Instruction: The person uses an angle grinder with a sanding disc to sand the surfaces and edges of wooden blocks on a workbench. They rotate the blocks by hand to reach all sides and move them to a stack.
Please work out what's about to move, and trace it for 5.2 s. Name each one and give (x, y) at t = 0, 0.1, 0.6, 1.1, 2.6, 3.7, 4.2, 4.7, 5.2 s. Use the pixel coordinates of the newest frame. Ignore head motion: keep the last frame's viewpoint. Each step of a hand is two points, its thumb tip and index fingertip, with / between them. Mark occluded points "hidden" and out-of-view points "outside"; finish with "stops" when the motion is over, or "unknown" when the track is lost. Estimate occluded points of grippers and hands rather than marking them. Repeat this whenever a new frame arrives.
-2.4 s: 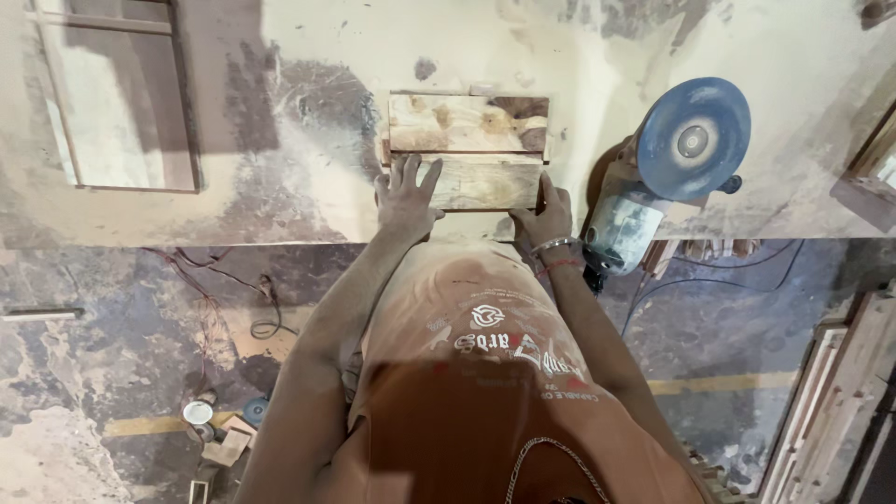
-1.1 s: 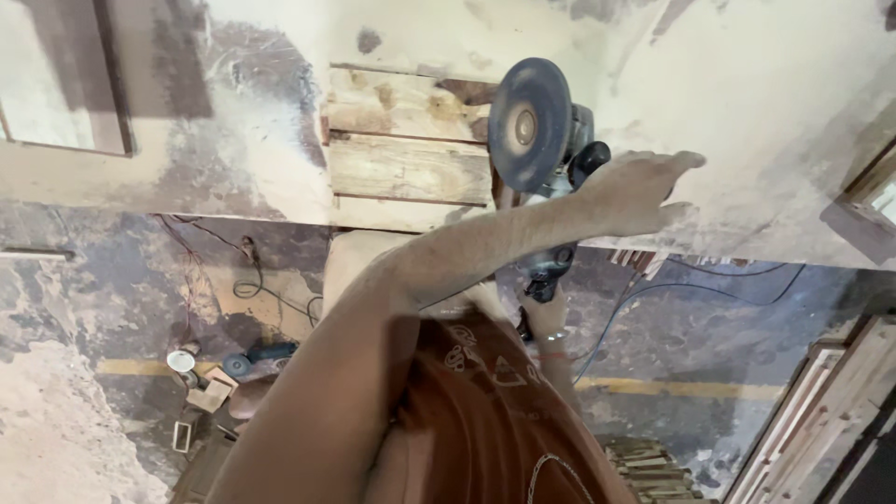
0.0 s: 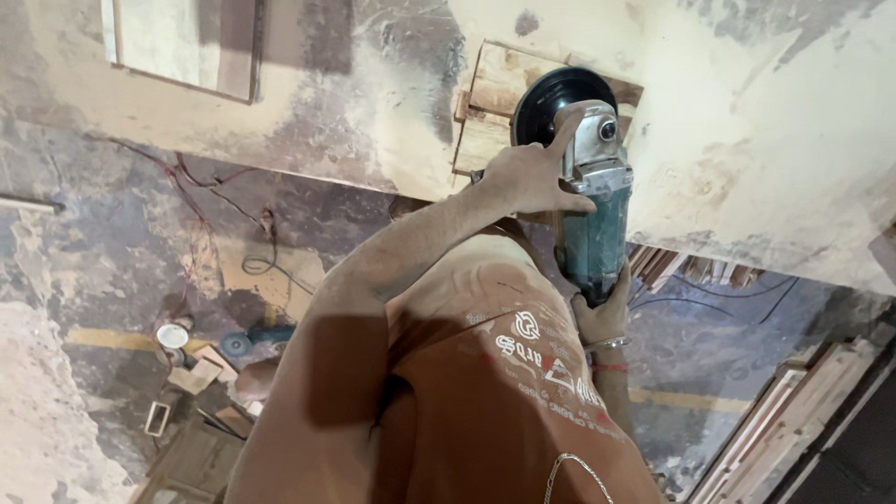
teal angle grinder with sanding disc: (588, 179) (589, 178) (547, 170) (558, 147) (585, 213) (548, 189) (560, 218) (504, 195) (568, 208)
left hand: (589, 211)/(574, 108) (591, 211)/(576, 106) (545, 193)/(509, 95) (554, 170)/(517, 72) (600, 238)/(598, 136) (554, 209)/(551, 107) (569, 241)/(588, 143) (505, 223)/(507, 121) (577, 225)/(588, 128)
right hand: (578, 296)/(628, 259) (579, 293)/(628, 256) (565, 284)/(608, 246) (578, 250)/(619, 214) (580, 313)/(603, 291) (536, 293)/(572, 269) (531, 314)/(555, 299) (494, 297)/(537, 270) (541, 301)/(571, 284)

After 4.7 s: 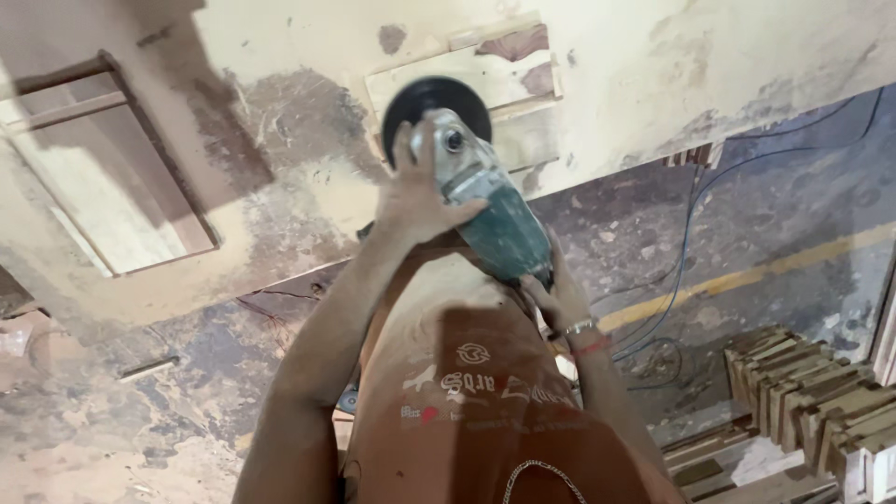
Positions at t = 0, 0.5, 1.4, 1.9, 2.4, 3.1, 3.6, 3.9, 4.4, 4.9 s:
teal angle grinder with sanding disc: (473, 185) (546, 157) (491, 208) (484, 214) (480, 209) (523, 226) (486, 209) (475, 223) (551, 201) (455, 178)
left hand: (485, 214)/(429, 118) (561, 175)/(514, 69) (498, 236)/(469, 135) (495, 239)/(468, 158) (484, 248)/(436, 154) (522, 263)/(476, 169) (487, 246)/(443, 144) (476, 253)/(416, 162) (560, 227)/(538, 126) (456, 209)/(392, 122)
right hand: (526, 277)/(557, 227) (573, 260)/(603, 221) (517, 313)/(550, 276) (527, 315)/(555, 266) (530, 305)/(554, 267) (567, 323)/(582, 289) (535, 305)/(552, 273) (530, 311)/(558, 265) (570, 301)/(577, 279) (525, 271)/(547, 229)

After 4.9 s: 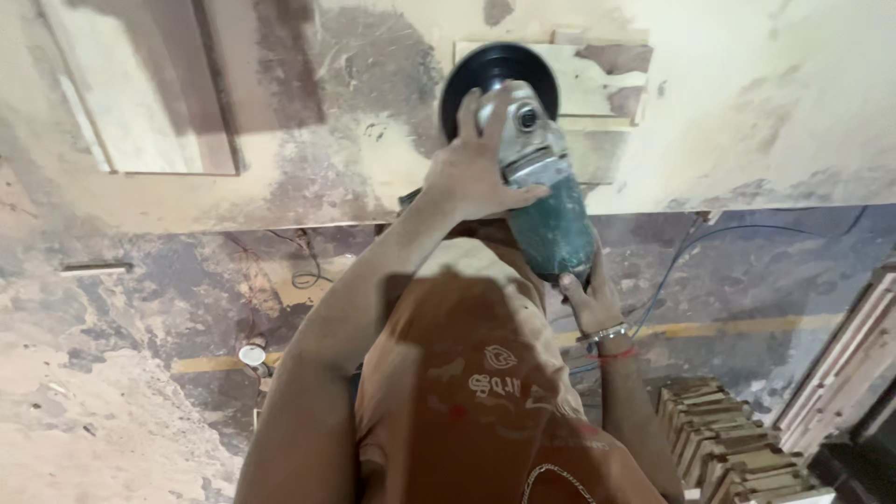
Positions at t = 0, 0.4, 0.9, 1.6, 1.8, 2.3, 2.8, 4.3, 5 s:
teal angle grinder with sanding disc: (533, 164) (575, 175) (626, 193) (539, 157) (586, 156) (623, 187) (552, 186) (522, 206) (629, 192)
left hand: (537, 198)/(501, 86) (583, 210)/(552, 91) (641, 228)/(656, 103) (544, 183)/(505, 67) (596, 188)/(572, 66) (638, 216)/(651, 92) (556, 218)/(552, 108) (534, 237)/(533, 125) (641, 213)/(653, 101)
right hand: (567, 276)/(596, 240) (595, 284)/(624, 243) (605, 299)/(614, 281) (573, 264)/(615, 214) (597, 273)/(634, 232) (604, 292)/(614, 273) (557, 292)/(586, 263) (522, 312)/(559, 278) (606, 295)/(621, 268)

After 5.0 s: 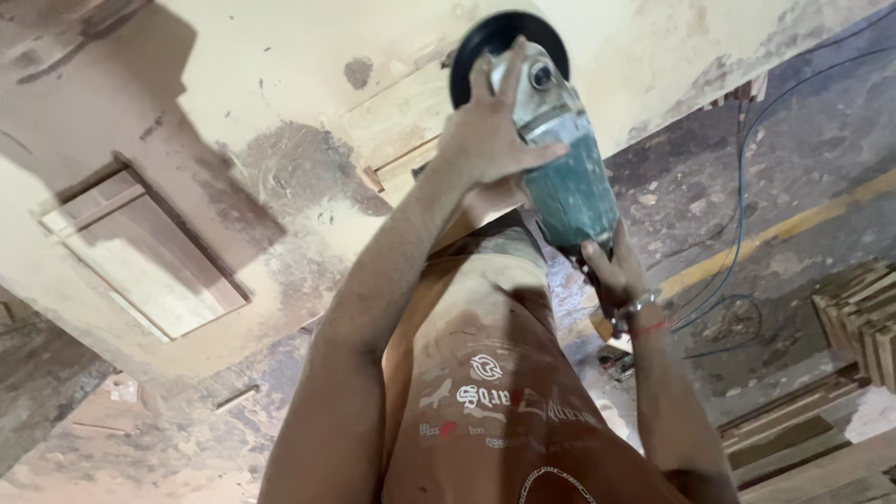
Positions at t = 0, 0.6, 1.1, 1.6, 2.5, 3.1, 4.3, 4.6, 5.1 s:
teal angle grinder with sanding disc: (547, 133) (447, 194) (357, 166) (436, 150) (394, 212) (482, 160) (492, 157) (456, 192) (436, 140)
left hand: (560, 150)/(509, 38) (481, 218)/(420, 119) (413, 177)/(320, 101) (505, 162)/(438, 50) (444, 229)/(377, 141) (554, 170)/(514, 58) (535, 180)/(490, 63) (496, 213)/(446, 105) (474, 137)/(385, 43)
right hand: (583, 244)/(600, 206) (534, 281)/(559, 236) (490, 241)/(511, 178) (558, 242)/(570, 220) (525, 284)/(546, 237) (590, 249)/(596, 229) (577, 254)/(588, 233) (553, 266)/(569, 236) (577, 173)/(583, 138)

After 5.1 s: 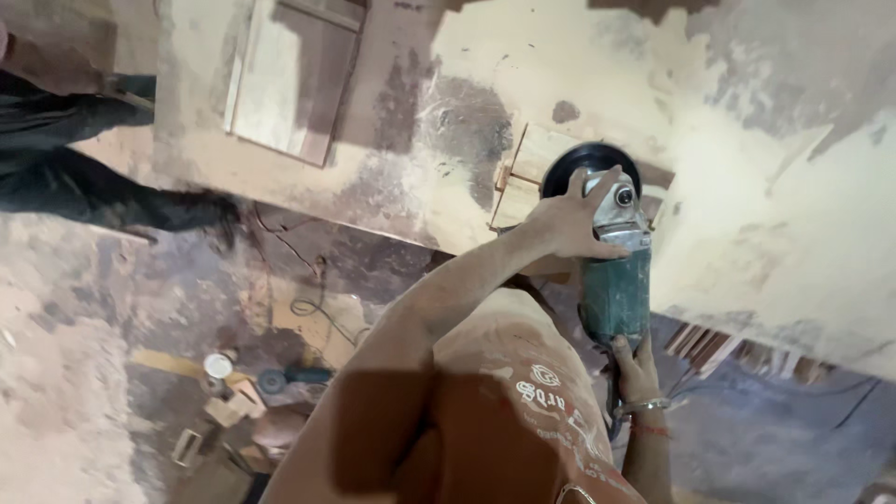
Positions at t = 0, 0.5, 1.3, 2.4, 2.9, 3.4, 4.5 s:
teal angle grinder with sanding disc: (612, 238) (639, 255) (813, 290) (765, 252) stops
small wooden plank panel: (581, 196) (581, 196) (581, 196) (585, 204) (584, 184) (576, 168) (558, 185)
left hand: (621, 258)/(613, 166) (579, 277)/(548, 221) (878, 304)/(873, 274) (537, 250)/(501, 201) (496, 194)/(511, 161) (508, 106)/(510, 93) (548, 172)/(532, 106)
right hand: (618, 338)/(628, 320) (632, 330)/(655, 309) (646, 366)/(656, 347) (603, 270)/(624, 269) (681, 240)/(686, 221) (645, 271)/(644, 258) (655, 308)/(660, 297)

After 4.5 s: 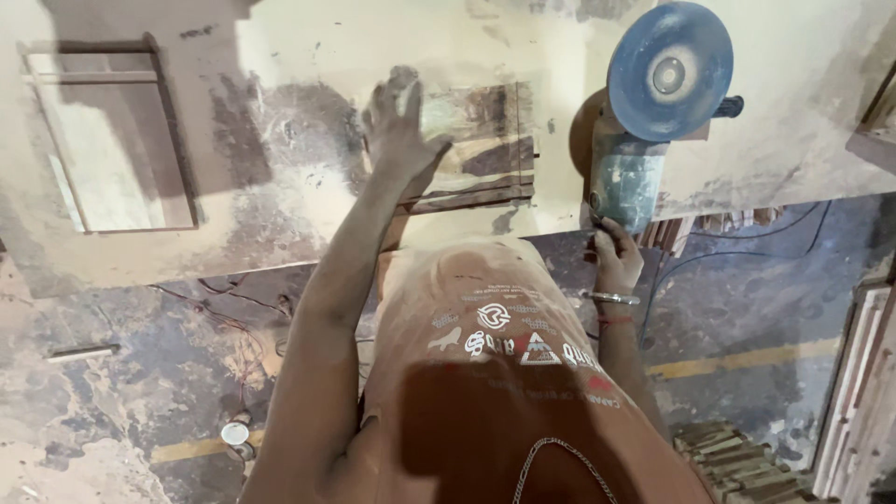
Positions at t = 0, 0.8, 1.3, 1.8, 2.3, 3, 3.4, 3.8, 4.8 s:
teal angle grinder with sanding disc: (641, 140) (641, 140) (641, 140) (659, 137) (611, 132) (573, 129) (527, 129) (519, 154) (443, 118)
small wooden plank panel: (454, 148) (459, 147) (456, 137) (473, 131) stops
left hand: (447, 137)/(404, 76) (425, 230)/(397, 158) (422, 209)/(390, 139) (467, 182)/(461, 162) (712, 171)/(721, 111) (612, 157)/(612, 137) (535, 159)/(474, 90) (566, 183)/(502, 101) (491, 173)/(413, 107)
right hand: (600, 232)/(603, 219) (517, 215)/(546, 181) (526, 193)/(549, 162) (596, 265)/(595, 259) (588, 258)/(611, 245) (585, 240)/(583, 228) (595, 237)/(609, 217) (596, 269)/(628, 229) (561, 235)/(585, 191)

